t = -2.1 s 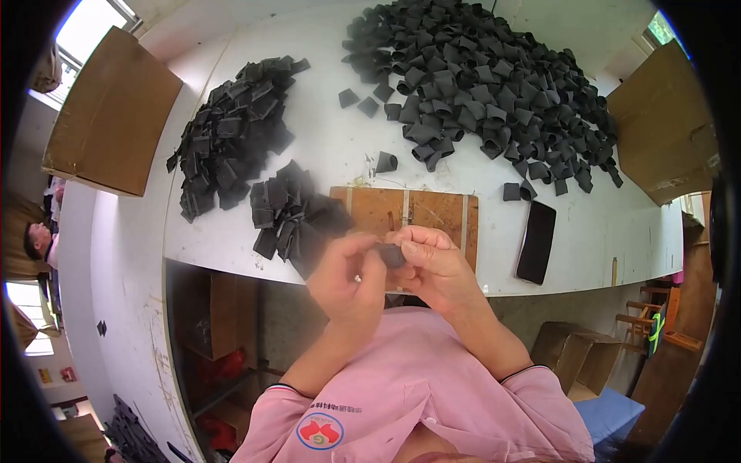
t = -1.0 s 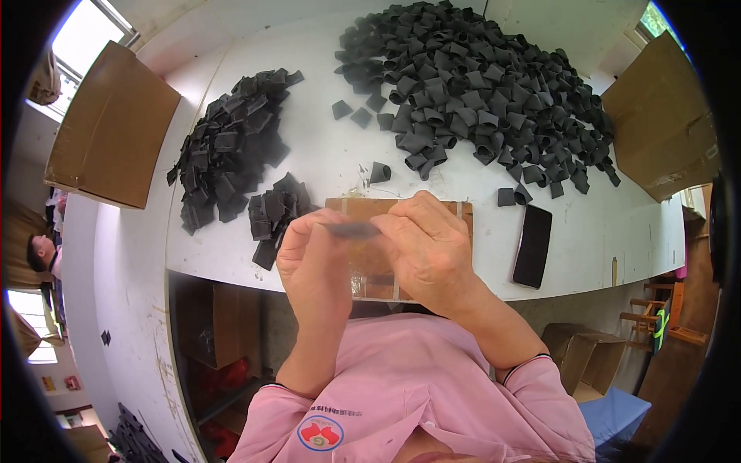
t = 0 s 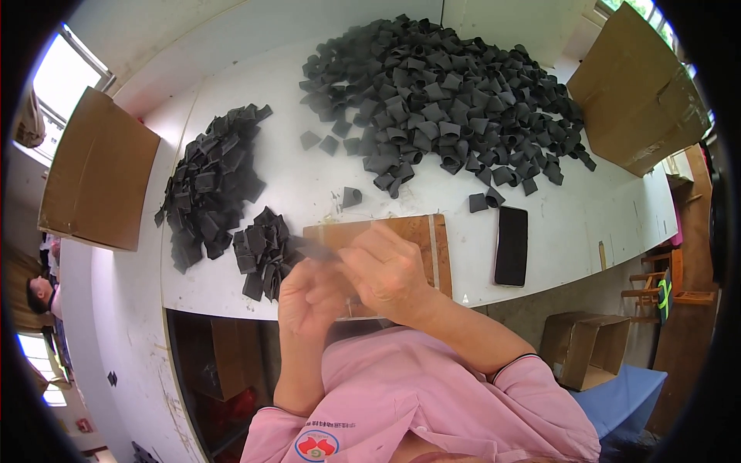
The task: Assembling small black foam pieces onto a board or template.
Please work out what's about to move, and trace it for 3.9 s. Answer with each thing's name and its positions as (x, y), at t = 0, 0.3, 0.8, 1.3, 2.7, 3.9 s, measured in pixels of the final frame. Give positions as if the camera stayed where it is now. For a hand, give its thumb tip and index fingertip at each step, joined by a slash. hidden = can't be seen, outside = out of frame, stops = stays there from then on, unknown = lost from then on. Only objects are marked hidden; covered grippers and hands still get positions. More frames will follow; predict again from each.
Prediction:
black fabric sleeve: (315, 250) (415, 101) (434, 117) (434, 117) hidden hidden
black fabric sleeve: hidden hidden hidden (291, 239) (339, 255) hidden
left hand: (310, 262)/(322, 267) (336, 204)/(338, 197) (370, 168)/(369, 160) (285, 240)/(281, 230) (329, 261)/(327, 246) (298, 274)/(279, 263)
right hand: (346, 264)/(355, 266) (421, 134)/(410, 142) (436, 259)/(434, 258) (403, 262)/(400, 264) (349, 264)/(359, 260) (411, 196)/(403, 202)

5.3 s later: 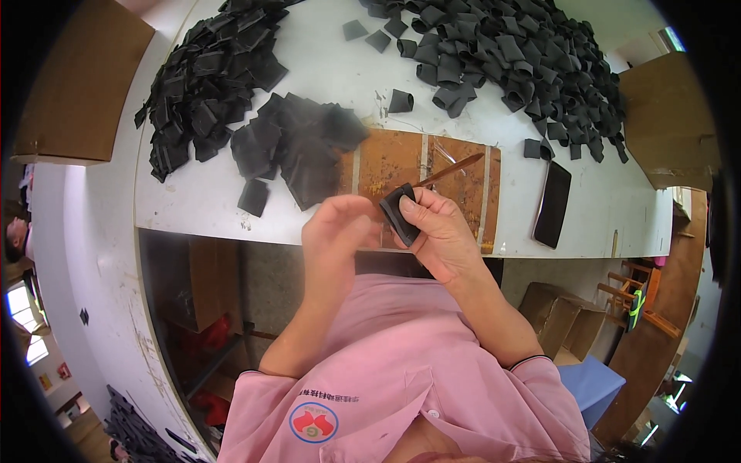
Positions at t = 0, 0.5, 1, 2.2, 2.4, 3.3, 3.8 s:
black fabric sleeve: (401, 213) (409, 212) (424, 222) (441, 181) (464, 178) (456, 160) (425, 171)
left hand: (364, 218)/(360, 201) (389, 226)/(387, 219) (416, 236)/(414, 213) (427, 165)/(407, 114) (450, 172)/(449, 147) (440, 176)/(434, 159) (389, 170)/(390, 160)
right hand: (405, 196)/(394, 199) (423, 217)/(441, 202) (433, 219)/(436, 217) (449, 155)/(453, 154) (458, 191)/(473, 155) (450, 172)/(452, 156) (439, 191)/(450, 165)

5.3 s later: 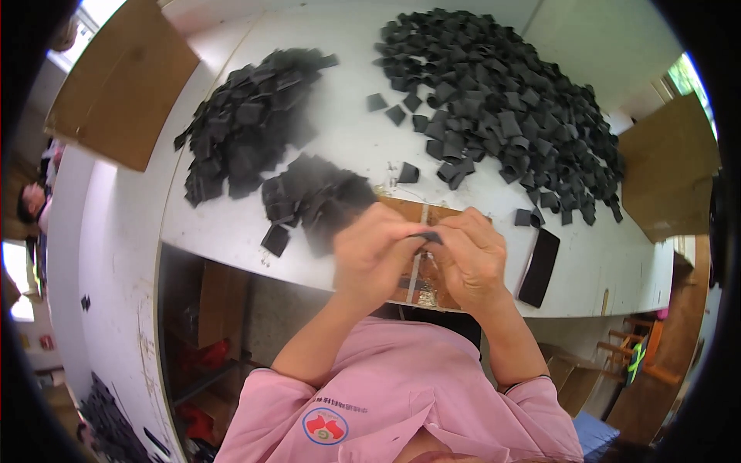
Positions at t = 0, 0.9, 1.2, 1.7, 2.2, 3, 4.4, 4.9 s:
black fabric sleeve: (276, 240) (405, 273) (421, 276) (419, 263) (418, 273) (422, 242) hidden hidden
left hand: (420, 240)/(421, 229) (383, 285)/(379, 270) (403, 283)/(405, 277) (420, 277)/(419, 272) (407, 269)/(405, 255) (424, 245)/(434, 222) (360, 215)/(358, 217) (380, 266)/(384, 255)
right hand: (422, 248)/(429, 239) (412, 267)/(403, 269) (432, 274)/(424, 270) (429, 278)/(434, 270) (439, 264)/(428, 273) (424, 262)/(443, 233) (413, 281)/(410, 283) (415, 263)/(402, 260)

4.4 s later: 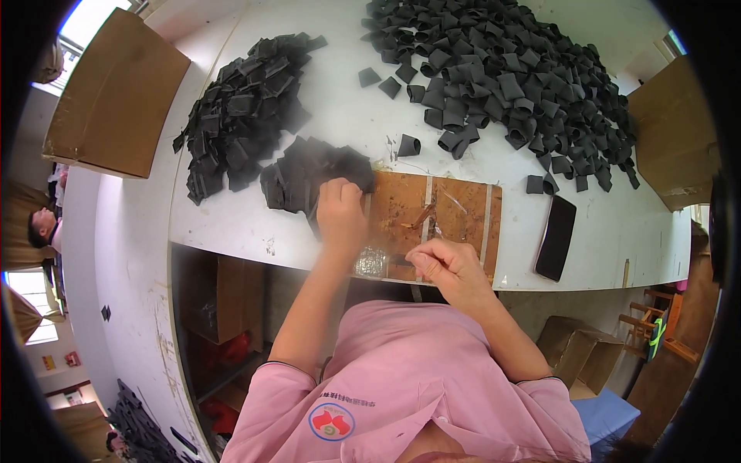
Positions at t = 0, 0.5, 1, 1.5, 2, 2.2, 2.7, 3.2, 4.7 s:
black fabric sleeve: hidden (414, 245) (414, 250) (412, 244) (414, 238) (416, 246) (416, 227) (424, 245) (411, 209)
left hand: (359, 194)/(357, 196) (378, 245)/(382, 232) (398, 256)/(396, 251) (404, 250)/(400, 248) (410, 244)/(408, 243) (403, 240)/(401, 241) (402, 236)/(396, 225) (391, 230)/(394, 212) (389, 209)/(393, 197)
right hand: (416, 258)/(414, 260) (416, 238)/(402, 237) (415, 252)/(403, 258) (420, 245)/(424, 243) (424, 246)/(427, 240) (431, 241)/(432, 237) (427, 232)/(434, 224) (436, 225)/(436, 250) (421, 225)/(426, 209)

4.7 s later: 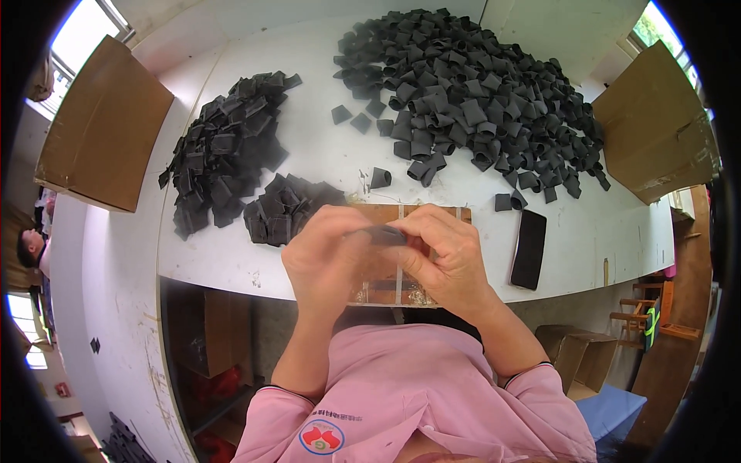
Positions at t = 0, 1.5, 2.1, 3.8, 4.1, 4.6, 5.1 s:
black fabric sleeve: (382, 236) (382, 232) (465, 78) hidden hidden hidden hidden
black fabric sleeve: hidden hidden hidden (390, 278) (396, 254) (403, 235) (374, 237)
left hand: (363, 237)/(365, 226) (379, 231)/(374, 222) (352, 217)/(340, 210) (374, 273)/(371, 260) (365, 261)/(376, 230) (382, 232)/(380, 205) (345, 239)/(351, 231)
right hand: (393, 249)/(396, 234) (391, 245)/(408, 239) (459, 144)/(445, 148) (403, 273)/(403, 279) (409, 207)/(407, 231) (393, 258)/(417, 219) (393, 243)/(403, 235)

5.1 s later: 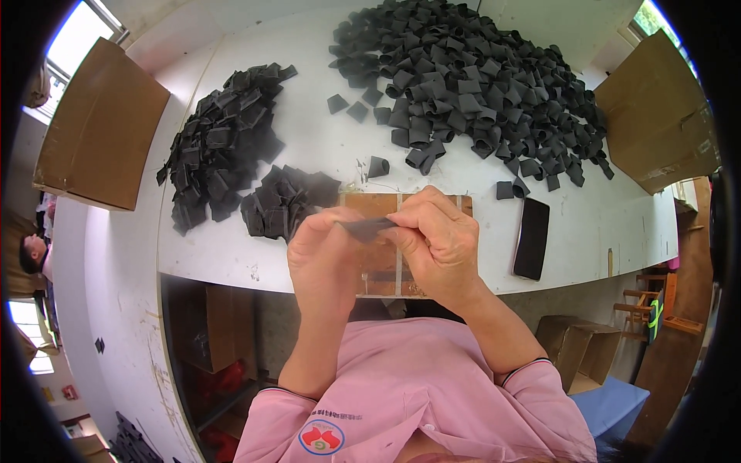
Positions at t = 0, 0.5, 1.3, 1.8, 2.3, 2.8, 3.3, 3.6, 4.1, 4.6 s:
black fabric sleeve: (367, 228) (390, 225) hidden hidden hidden hidden hidden hidden hidden hidden
black fabric sleeve: hidden hidden (390, 261) (405, 257) (390, 244) (382, 265) (381, 239) (385, 230) (367, 227) (434, 144)
left hand: (337, 231)/(342, 222) (389, 224)/(386, 217) (383, 263)/(382, 260) (384, 272)/(384, 261) (373, 258)/(371, 258) (375, 260)/(371, 246) (349, 235)/(364, 215) (377, 221)/(368, 188) (329, 222)/(344, 225) (322, 234)/(316, 226)
right hand: (387, 233)/(397, 225) (398, 230)/(404, 227) (393, 255)/(396, 250) (420, 243)/(411, 249) (392, 263)/(397, 256) (397, 258)/(393, 262) (391, 220)/(392, 240) (404, 239)/(419, 209) (388, 232)/(397, 222) (440, 167)/(425, 183)

